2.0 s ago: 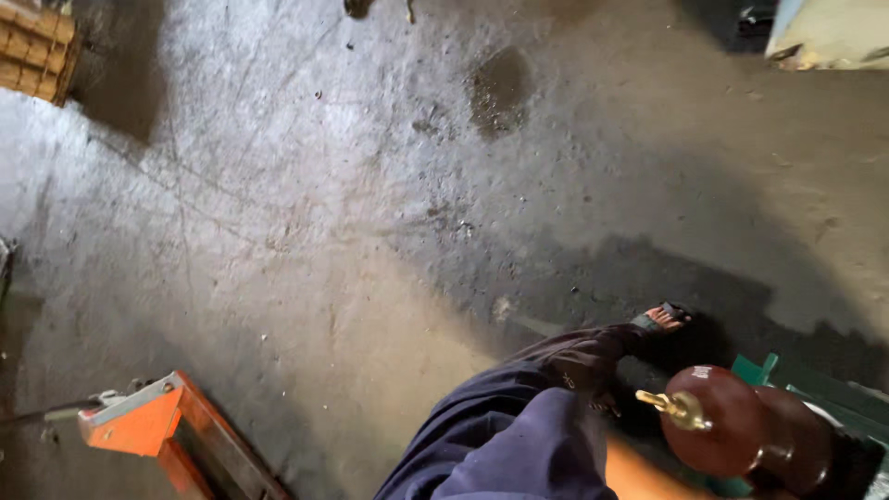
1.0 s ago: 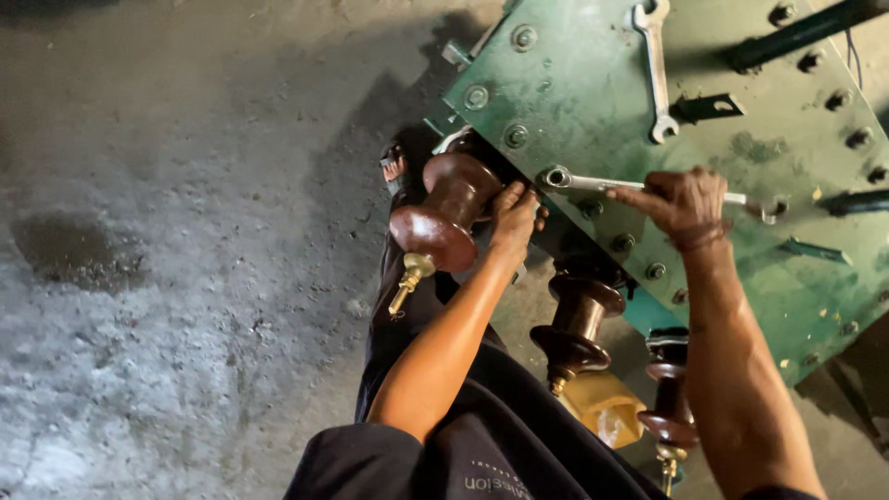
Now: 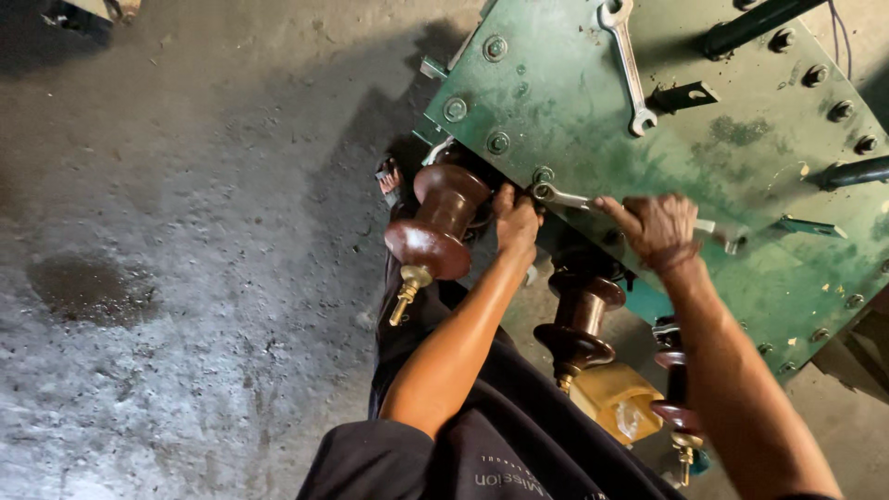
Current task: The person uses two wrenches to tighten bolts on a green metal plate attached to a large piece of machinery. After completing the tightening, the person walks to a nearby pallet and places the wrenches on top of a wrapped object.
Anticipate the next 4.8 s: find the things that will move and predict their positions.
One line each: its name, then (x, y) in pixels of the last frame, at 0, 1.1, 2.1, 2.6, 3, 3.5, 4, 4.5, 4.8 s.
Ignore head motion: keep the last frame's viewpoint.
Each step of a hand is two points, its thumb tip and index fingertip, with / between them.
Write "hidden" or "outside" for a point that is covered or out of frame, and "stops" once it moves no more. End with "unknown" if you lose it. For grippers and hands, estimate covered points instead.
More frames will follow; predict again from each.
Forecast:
long silver ring wrench: (639, 215) (646, 193) (611, 236) (633, 174) (593, 228) (580, 261) (620, 223) (633, 168) (612, 225)
silver open-ended wrench: (528, 264) (530, 269) hidden hidden (499, 242) (507, 250) (509, 245) (512, 240) hidden
left hand: (525, 193)/(526, 177) (530, 201)/(530, 194) (544, 173)/(539, 176) (528, 179)/(525, 191) (512, 173)/(515, 183) (509, 168)/(514, 182) (520, 170)/(516, 182) (525, 174)/(521, 185) (528, 171)/(523, 181)
right hand: (603, 204)/(627, 216) (600, 204)/(633, 207) (576, 211)/(598, 232) (590, 197)/(623, 198) (568, 213)/(590, 239) (576, 243)/(576, 272) (580, 206)/(606, 232) (591, 185)/(632, 187) (580, 208)/(606, 239)

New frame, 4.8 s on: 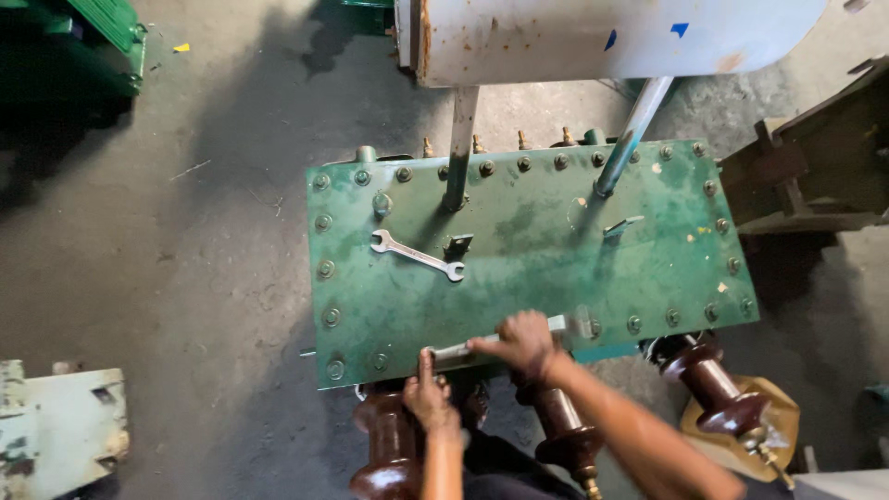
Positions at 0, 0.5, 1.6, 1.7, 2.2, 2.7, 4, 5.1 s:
long silver ring wrench: (503, 340) (487, 301) (484, 279) (492, 290) (513, 328) (478, 403) (471, 402) (491, 296)
right hand: (470, 351)/(512, 351) (467, 334)/(504, 315) (466, 319)/(492, 291) (476, 323)/(506, 304) (497, 344)/(525, 336) (459, 387)/(479, 371) (474, 396)/(480, 386) (472, 324)/(498, 302)

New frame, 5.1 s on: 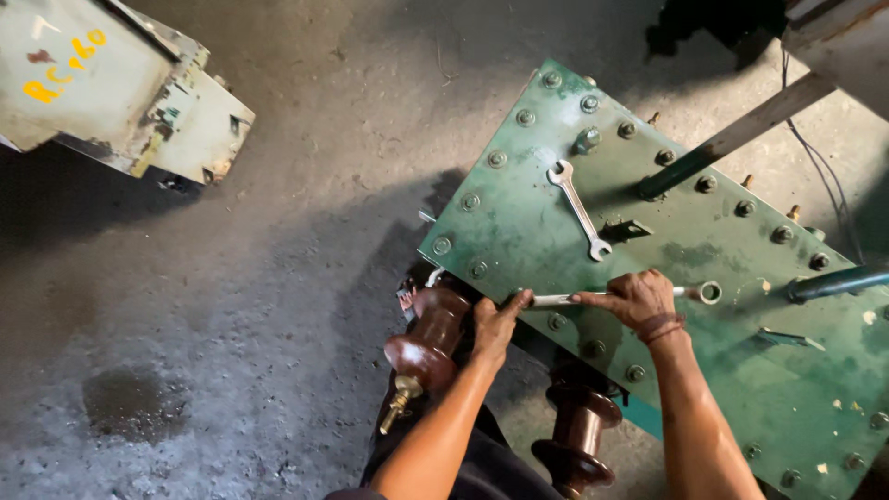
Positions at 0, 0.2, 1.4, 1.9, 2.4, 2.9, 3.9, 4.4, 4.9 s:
long silver ring wrench: (615, 296) (616, 317) (523, 358) (602, 299) (597, 290) (578, 325) (542, 374) (601, 323) (599, 304)
left hand: (529, 294)/(523, 293) (526, 291)/(520, 301) (523, 284)/(511, 297) (521, 292)/(517, 305) (513, 289)/(510, 300) (510, 289)/(511, 304) (515, 282)/(514, 296) (515, 285)/(514, 302) (519, 290)/(519, 302)
right hand: (580, 305)/(615, 305) (576, 315)/(611, 327) (542, 364)/(538, 337) (557, 309)/(595, 315) (559, 303)/(598, 307) (543, 325)/(576, 341) (549, 347)/(582, 340) (560, 313)/(546, 297) (556, 309)/(590, 324)

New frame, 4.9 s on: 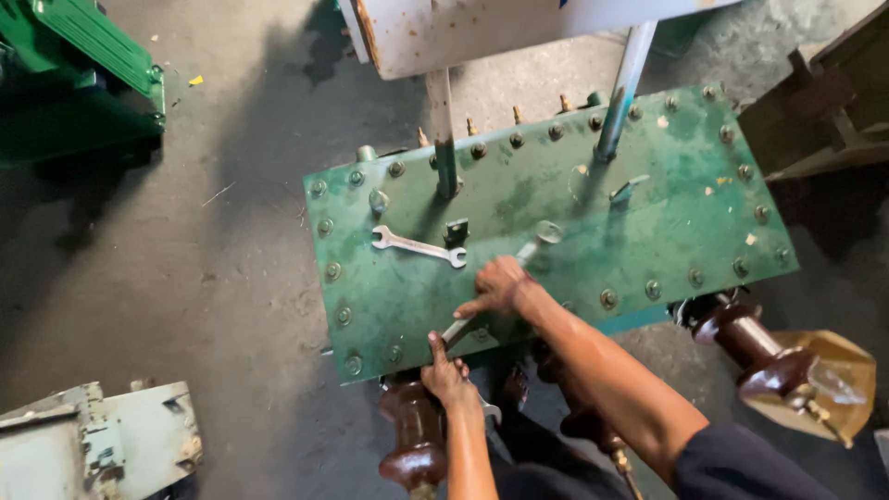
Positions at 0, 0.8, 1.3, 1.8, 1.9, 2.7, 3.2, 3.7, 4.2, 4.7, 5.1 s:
long silver ring wrench: (493, 287) (511, 367) (503, 279) (522, 353) (527, 308) (507, 274) (517, 289) (498, 270) (520, 352) (482, 264) (485, 267)
silver open-ended wrench: (478, 396) (478, 416) hidden hidden hidden hidden hidden hidden hidden hidden hidden
left hand: (433, 334)/(446, 340) (433, 337)/(448, 347) (437, 331)/(440, 334) (437, 336)/(447, 336) (438, 335)/(449, 336) (439, 330)/(448, 337) (435, 335)/(443, 339) (433, 333)/(435, 332) (427, 329)/(436, 344) (432, 334)/(434, 333) (427, 332)/(430, 328)
right hand: (467, 322)/(503, 305) (489, 359)/(518, 374) (482, 325)/(506, 294) (491, 370)/(526, 357) (498, 338)/(526, 313) (487, 310)/(512, 280) (501, 308)/(527, 291) (489, 304)/(509, 274) (491, 361)/(523, 340) (475, 291)/(493, 258) (473, 293)/(503, 264)

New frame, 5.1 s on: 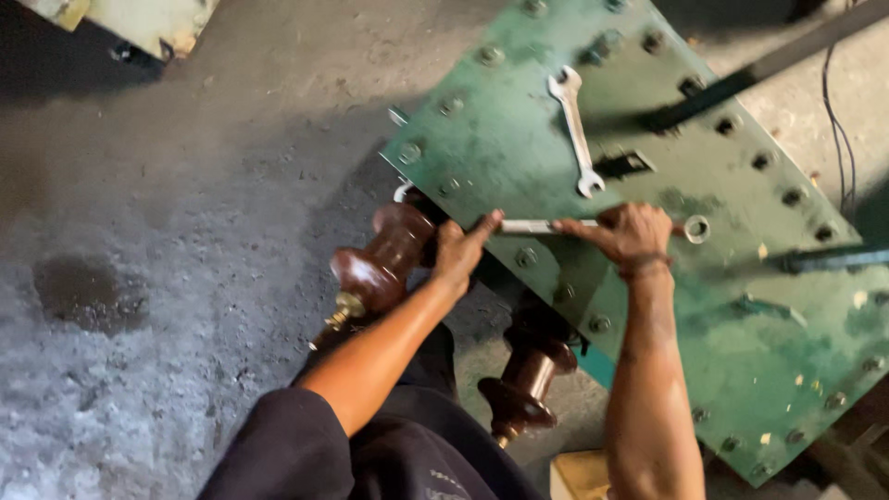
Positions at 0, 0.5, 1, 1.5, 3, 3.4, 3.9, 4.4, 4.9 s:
long silver ring wrench: (594, 226) (529, 306) (595, 215) (593, 219) (565, 194) (590, 218) (536, 286) (461, 331) (509, 251)
silver open-ended wrench: hidden hidden hidden hidden hidden hidden (355, 224) (380, 199) (377, 197)
left hand: (499, 215)/(496, 213) (485, 212)/(470, 230) (496, 214)/(492, 211) (492, 205)/(485, 216) (483, 206)/(473, 221) (470, 227)/(465, 237) (377, 211)/(391, 199) (411, 184)/(417, 190) (408, 183)/(423, 193)
right hand: (560, 233)/(606, 242) (530, 309)/(533, 334) (564, 226)/(613, 230) (555, 224)/(607, 239) (545, 202)/(584, 188) (560, 225)/(602, 226) (539, 291)/(525, 315) (464, 336)/(441, 355) (499, 241)/(509, 257)

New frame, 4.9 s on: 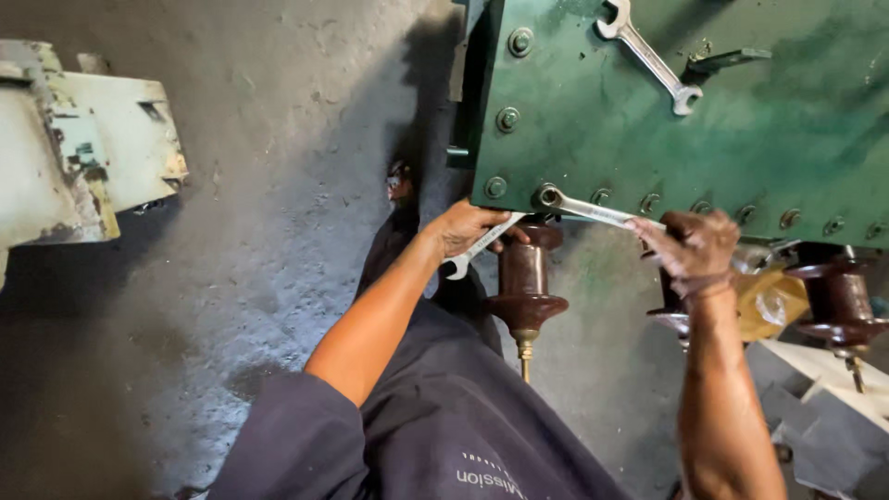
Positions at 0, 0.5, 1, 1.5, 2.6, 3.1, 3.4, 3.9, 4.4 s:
long silver ring wrench: (650, 226) (624, 251) (567, 277) (571, 277) (575, 276) (652, 226) (662, 181) (663, 222) (647, 217)
silver open-ended wrench: (488, 239) (485, 238) (467, 257) (476, 243) (505, 247) (494, 236) (488, 230) stops
left hand: (508, 211)/(522, 207) (513, 206)/(523, 209) (468, 232)/(482, 241) (472, 243)/(481, 250) (519, 216)/(530, 224) (508, 210)/(524, 213) (507, 207)/(524, 204) (511, 198)/(524, 198) (512, 197)/(526, 195)
right hand: (636, 224)/(650, 230) (601, 234)/(620, 262) (569, 270)/(565, 300) (568, 270)/(563, 302) (570, 269)/(570, 297) (622, 229)/(627, 222) (619, 203)/(668, 207) (639, 228)/(664, 232) (606, 212)/(635, 226)

